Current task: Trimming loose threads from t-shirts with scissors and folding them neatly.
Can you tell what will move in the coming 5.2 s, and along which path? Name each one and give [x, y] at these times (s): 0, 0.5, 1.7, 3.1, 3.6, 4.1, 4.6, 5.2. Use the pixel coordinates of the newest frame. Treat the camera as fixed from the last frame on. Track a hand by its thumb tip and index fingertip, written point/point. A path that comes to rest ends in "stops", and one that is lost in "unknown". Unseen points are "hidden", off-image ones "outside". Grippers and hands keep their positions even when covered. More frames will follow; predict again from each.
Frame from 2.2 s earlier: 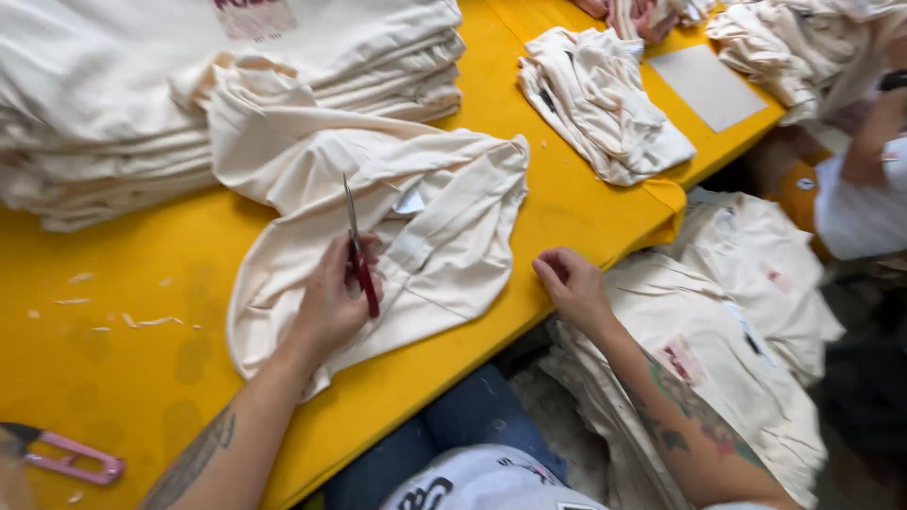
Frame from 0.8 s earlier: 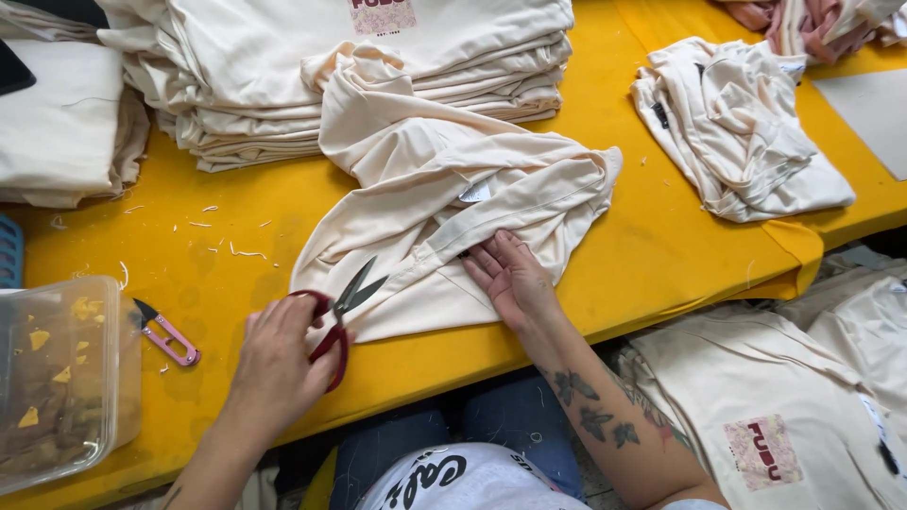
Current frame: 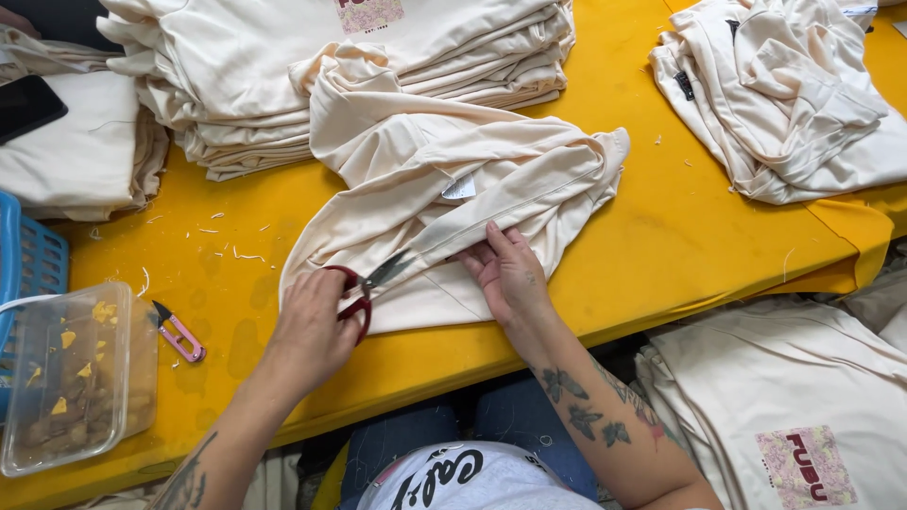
red-handled scissors: [361, 289] [414, 255] [429, 246] [478, 239] [433, 225] [428, 245] [440, 239] [441, 236]
cream FUBU t-shirt: [442, 205] [447, 203] [446, 197] [427, 189] [433, 207] [434, 207] [437, 209] [443, 205]
left hand: [358, 321]/[351, 290] [392, 286]/[400, 248] [407, 276]/[414, 241] [469, 271]/[464, 243] [416, 259]/[421, 210] [405, 278]/[411, 245] [414, 270]/[426, 238] [415, 261]/[425, 233]
right hand: [490, 223]/[487, 219] [478, 238]/[487, 222] [480, 232]/[487, 220] [511, 221]/[509, 205] [507, 227]/[508, 206] [498, 225]/[503, 213] [495, 229]/[503, 214] [513, 213]/[517, 205]

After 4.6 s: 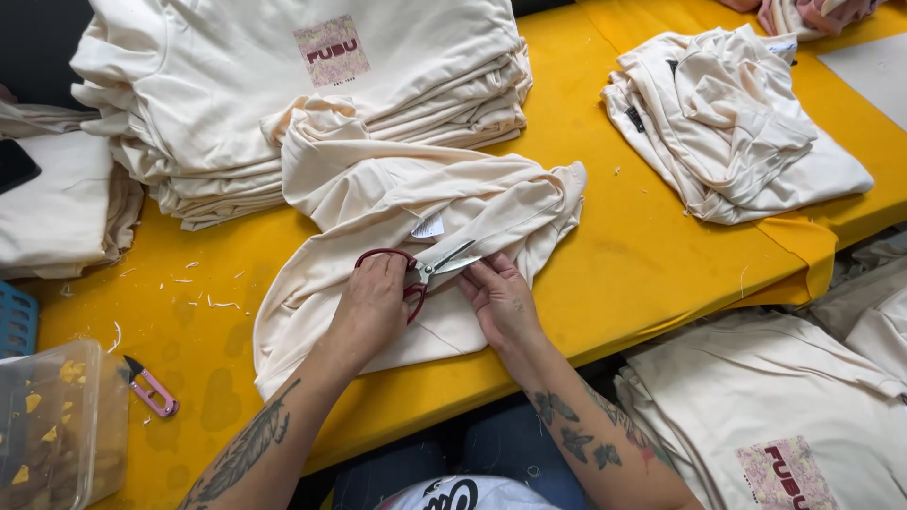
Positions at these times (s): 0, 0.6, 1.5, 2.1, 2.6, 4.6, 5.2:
red-handled scissors: [417, 272] [417, 269] [432, 257] [439, 251] [444, 249] [240, 307] [245, 343]
left hand: [393, 303]/[403, 271] [392, 295]/[401, 267] [405, 287]/[412, 262] [415, 279]/[421, 246] [418, 282]/[425, 252] [272, 331]/[267, 309] [257, 361]/[236, 339]
right hand: [468, 260]/[475, 245] [485, 243]/[488, 236] [485, 242]/[489, 233] [493, 237]/[499, 226] [493, 237]/[499, 224] [473, 247]/[465, 248] [446, 263]/[441, 260]

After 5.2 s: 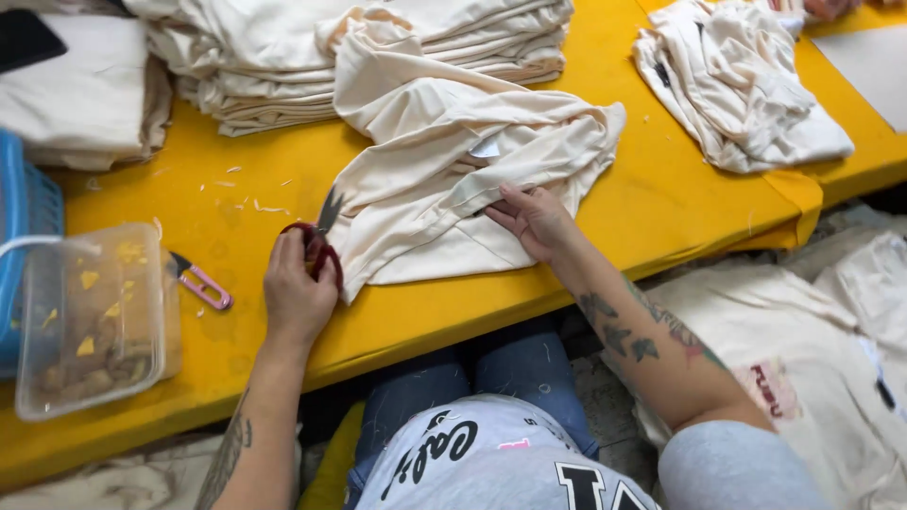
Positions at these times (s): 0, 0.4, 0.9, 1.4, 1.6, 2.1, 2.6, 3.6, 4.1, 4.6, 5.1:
red-handled scissors: [317, 238] [358, 229] [393, 230] [410, 233] [411, 231] [413, 230] [410, 230] [429, 222] [421, 222] [269, 210] [262, 216]
left hand: [326, 258]/[312, 232] [352, 259]/[345, 219] [372, 263]/[381, 225] [382, 262]/[394, 223] [382, 265]/[394, 226] [385, 263]/[397, 226] [381, 260]/[394, 228] [399, 249]/[412, 214] [393, 251]/[401, 221] [277, 233]/[241, 228] [413, 177]/[410, 162]
right hand: [506, 185]/[498, 185] [470, 206]/[475, 195] [462, 209]/[466, 198] [468, 212]/[473, 202] [474, 209]/[478, 201] [465, 217]/[470, 205] [465, 219]/[470, 209] [480, 208]/[487, 198] [483, 205]/[490, 197] [497, 210]/[491, 200] [580, 240]/[571, 217]

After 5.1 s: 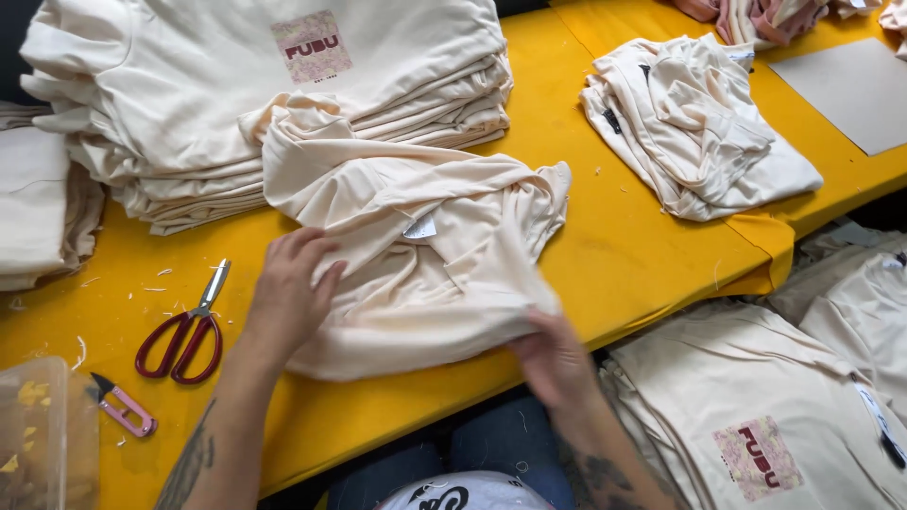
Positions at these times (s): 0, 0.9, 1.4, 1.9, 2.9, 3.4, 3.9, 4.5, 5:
cream FUBU t-shirt: [414, 248] [447, 224] [439, 224] [435, 334] [407, 363] [394, 287] [402, 301] [429, 271] [404, 282]
left hand: [344, 265]/[341, 248] [201, 227]/[238, 199] [170, 250]/[199, 214] outside/[99, 480] [33, 190]/[37, 184] [154, 379]/[158, 341] [537, 290]/[541, 254] [543, 263]/[540, 241] [521, 246]/[524, 225]
right hand: [527, 315]/[519, 285] [720, 249]/[688, 235] [734, 240]/[686, 224] [807, 388]/[807, 338] [760, 154]/[766, 122] [691, 316]/[674, 266] [608, 194]/[622, 202] [684, 194]/[669, 194] [609, 259]/[626, 284]

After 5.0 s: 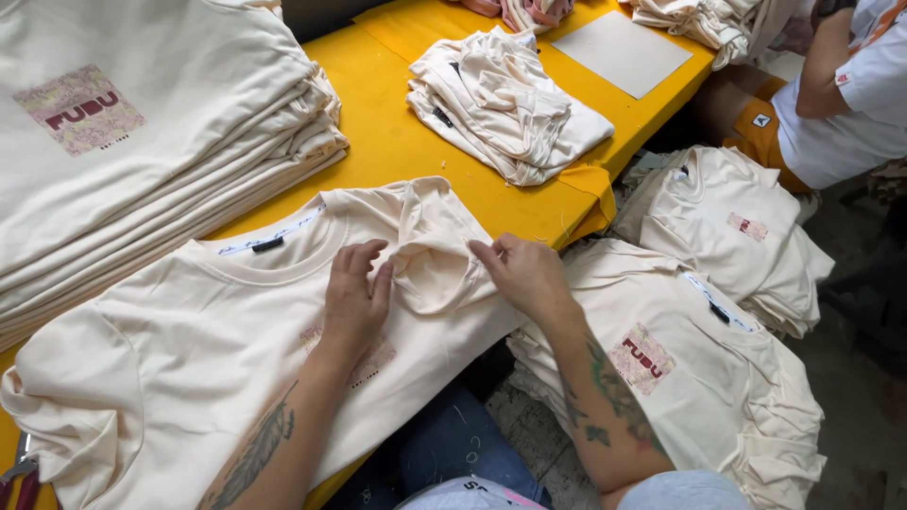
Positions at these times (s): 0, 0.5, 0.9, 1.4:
cream FUBU t-shirt: [276, 340] [275, 349] [278, 343] [302, 337]
left hand: [388, 263]/[385, 242] [440, 307]/[429, 300] [439, 317]/[425, 313] [271, 349]/[262, 332]
right hand: [467, 250]/[492, 266] [517, 259]/[514, 266] [524, 248]/[523, 259] [512, 192]/[489, 177]

